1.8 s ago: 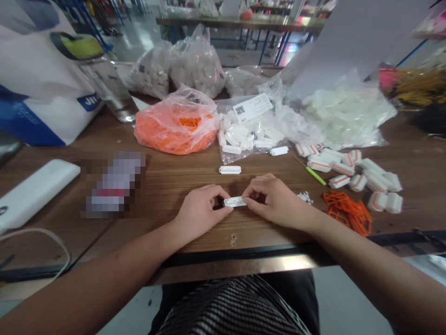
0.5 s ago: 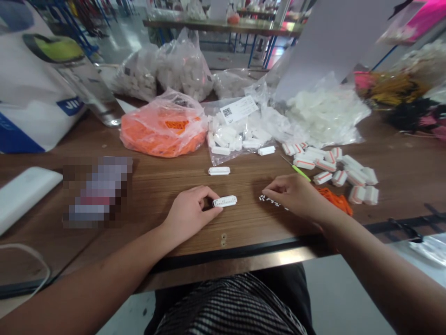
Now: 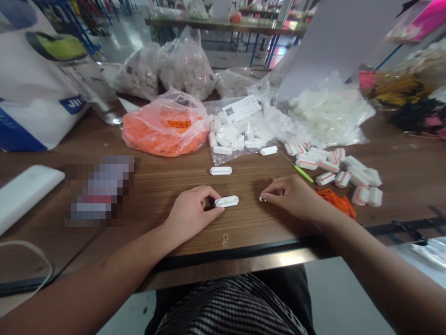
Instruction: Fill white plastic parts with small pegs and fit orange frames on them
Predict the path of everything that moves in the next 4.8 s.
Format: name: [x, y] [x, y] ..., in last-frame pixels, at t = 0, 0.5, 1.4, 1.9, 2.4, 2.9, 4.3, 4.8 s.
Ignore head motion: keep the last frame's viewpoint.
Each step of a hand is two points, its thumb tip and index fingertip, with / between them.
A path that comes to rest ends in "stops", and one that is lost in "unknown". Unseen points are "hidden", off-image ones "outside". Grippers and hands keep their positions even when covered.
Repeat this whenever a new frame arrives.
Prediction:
right hand: [264, 195]/[264, 201] [260, 195]/[261, 200] [236, 196]/[238, 203] [238, 203]/[235, 206] [264, 197]/[265, 202] [264, 196]/[264, 201] [235, 200]/[237, 207] [237, 207]/[233, 208]

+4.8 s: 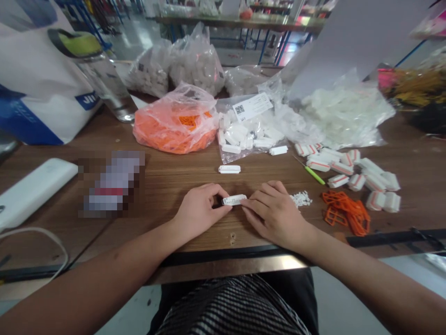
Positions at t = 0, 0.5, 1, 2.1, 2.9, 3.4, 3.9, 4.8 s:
green-handled pick tool: [310, 171] [310, 171] [310, 171] [310, 171] [310, 171] [310, 171] [311, 170] [296, 140]
right hand: [246, 206]/[241, 207] [278, 197]/[276, 201] [276, 194]/[277, 200] [249, 200]/[241, 202] [250, 206]/[239, 205] [250, 207]/[242, 205] [318, 178]/[321, 183] [284, 147]/[291, 158]

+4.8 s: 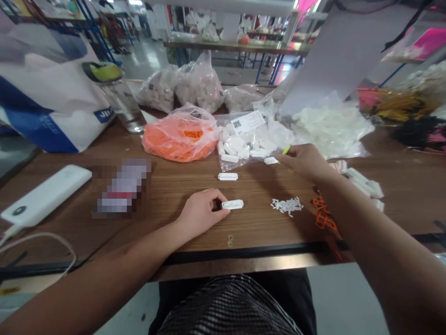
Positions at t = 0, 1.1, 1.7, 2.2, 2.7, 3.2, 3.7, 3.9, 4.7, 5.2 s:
green-handled pick tool: [286, 151] [251, 188] [246, 198] [250, 190] [249, 191] [251, 195] [252, 192] [250, 192] [255, 189] [254, 191]
right hand: [277, 156]/[283, 166] [248, 184]/[245, 192] [242, 198]/[240, 210] [247, 186]/[243, 197] [245, 188]/[242, 199] [244, 195]/[241, 208] [248, 189]/[243, 201] [245, 190]/[242, 203] [250, 184]/[245, 199] [249, 186]/[244, 201]

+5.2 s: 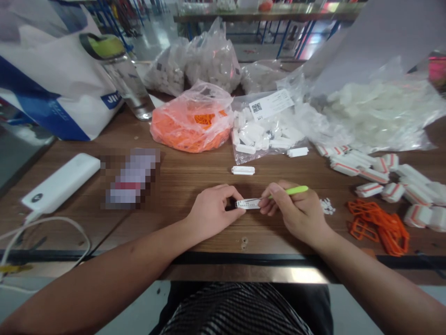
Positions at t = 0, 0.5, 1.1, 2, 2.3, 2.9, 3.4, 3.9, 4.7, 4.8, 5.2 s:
right hand: [271, 184]/[263, 201] [270, 184]/[263, 199] [268, 187]/[262, 204] [276, 190]/[265, 205] [271, 189]/[263, 206] [269, 190]/[262, 205] [273, 187]/[263, 202] [269, 187]/[262, 204] [273, 187]/[265, 202] [271, 188]/[264, 204] [273, 194]/[265, 207]

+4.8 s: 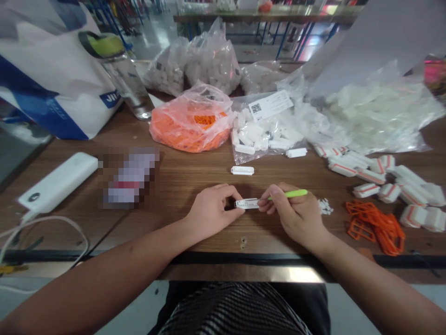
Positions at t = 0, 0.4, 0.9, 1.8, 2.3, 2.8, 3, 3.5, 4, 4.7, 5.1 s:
right hand: [270, 188]/[263, 204] [272, 194]/[264, 207] [268, 197]/[262, 211] [278, 184]/[268, 201] [276, 184]/[266, 200] [276, 185]/[266, 201] [276, 185]/[266, 201] [271, 187]/[264, 203] [278, 186]/[268, 201] [276, 180]/[268, 198] [267, 193]/[265, 208]

